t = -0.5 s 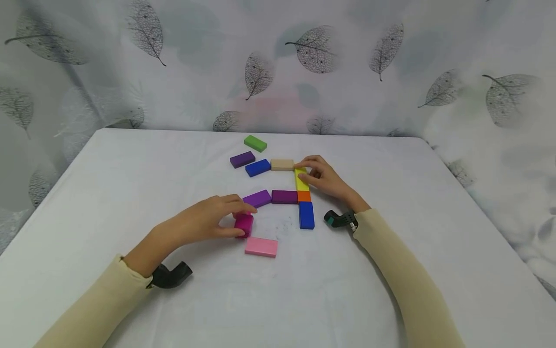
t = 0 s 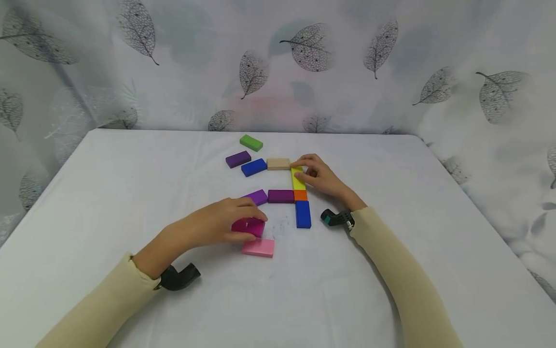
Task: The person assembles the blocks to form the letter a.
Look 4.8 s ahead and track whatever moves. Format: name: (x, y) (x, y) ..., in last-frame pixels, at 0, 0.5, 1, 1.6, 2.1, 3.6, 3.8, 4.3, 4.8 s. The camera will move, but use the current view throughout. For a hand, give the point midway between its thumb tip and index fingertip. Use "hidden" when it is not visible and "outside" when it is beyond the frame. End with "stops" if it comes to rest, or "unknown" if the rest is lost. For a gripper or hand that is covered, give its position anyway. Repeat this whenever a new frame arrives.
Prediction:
small magenta square block: (255, 227) (277, 229) (289, 232) (293, 238) (299, 240) stops
left hand: (262, 232) (284, 233) (296, 237) (294, 239) (298, 238) (279, 209) (273, 200) (261, 176) (245, 165)

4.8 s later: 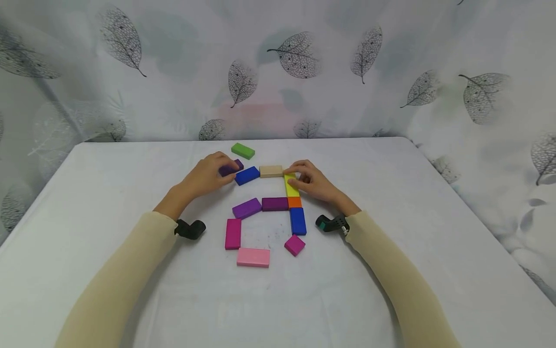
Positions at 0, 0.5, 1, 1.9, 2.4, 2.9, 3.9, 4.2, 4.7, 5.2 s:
dark purple rectangular block: (230, 168) (230, 167) (228, 168) (222, 173) (220, 173) (219, 175) (229, 185) (233, 188) (243, 196) (253, 210)
left hand: (237, 173) (231, 170) (228, 169) (222, 173) (219, 175) (219, 176) (229, 186) (235, 190) (244, 197) (255, 212)

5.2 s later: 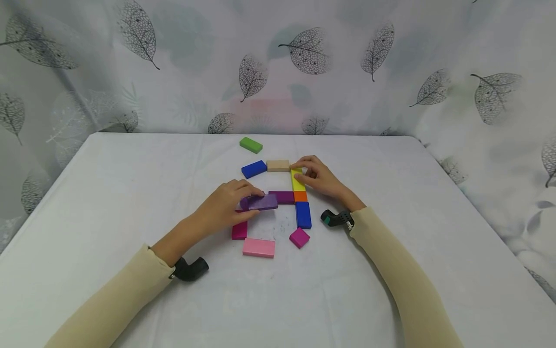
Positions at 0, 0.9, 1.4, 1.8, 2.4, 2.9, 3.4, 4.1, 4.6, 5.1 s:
dark purple rectangular block: (262, 202) (277, 230) (280, 238) (279, 239) (286, 244) (292, 247) (291, 257) stops
left hand: (263, 205) (279, 233) (281, 241) (281, 242) (287, 248) (294, 251) (293, 258) (296, 241) (300, 237) (296, 256)

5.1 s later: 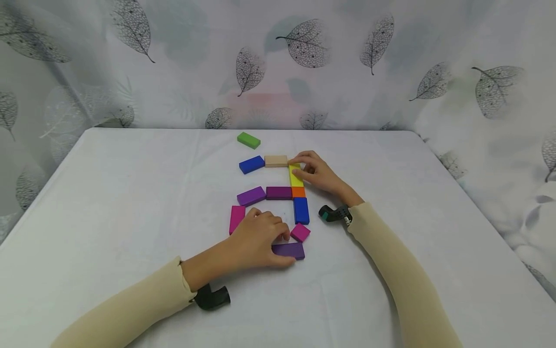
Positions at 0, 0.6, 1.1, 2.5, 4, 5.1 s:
left hand: (293, 252) (287, 251) (297, 243) (277, 250) (244, 221) (241, 222)

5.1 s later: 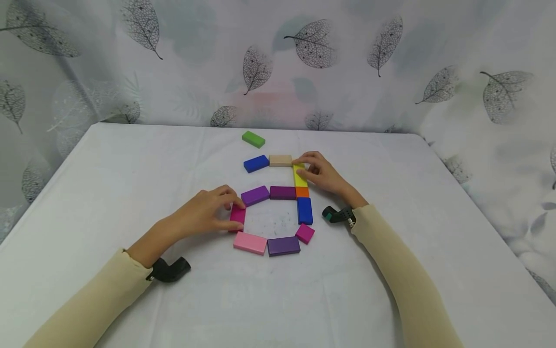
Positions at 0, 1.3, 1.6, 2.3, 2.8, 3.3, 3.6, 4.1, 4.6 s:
left hand: (245, 221) (244, 177) (244, 171) (248, 154) (250, 142) (252, 140) (254, 141) stops

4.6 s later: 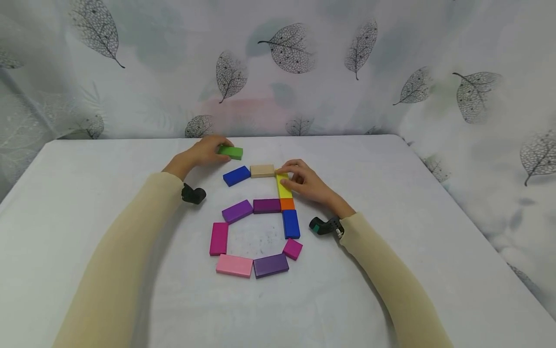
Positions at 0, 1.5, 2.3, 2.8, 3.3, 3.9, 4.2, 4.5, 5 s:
green rectangular block: (230, 153) (219, 160) (229, 167) (236, 174) (250, 187) (264, 205) (271, 216) (275, 223) (283, 233)
left hand: (233, 153) (222, 160) (231, 168) (239, 175) (252, 187) (267, 205) (274, 217) (277, 223) (285, 234)

